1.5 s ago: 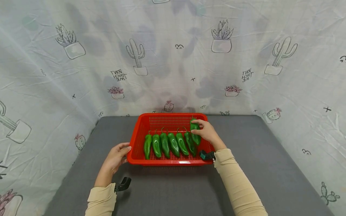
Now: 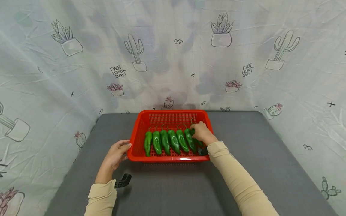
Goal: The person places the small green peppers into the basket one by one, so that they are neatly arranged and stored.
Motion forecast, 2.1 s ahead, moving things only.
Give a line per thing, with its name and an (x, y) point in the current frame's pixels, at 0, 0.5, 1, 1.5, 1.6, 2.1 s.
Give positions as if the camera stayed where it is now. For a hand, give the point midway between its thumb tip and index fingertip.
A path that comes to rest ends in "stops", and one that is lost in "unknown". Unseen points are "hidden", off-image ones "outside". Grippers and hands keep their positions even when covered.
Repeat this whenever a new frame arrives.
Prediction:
right hand: (190, 134) (190, 134) (204, 114) (225, 128) (224, 131) unknown

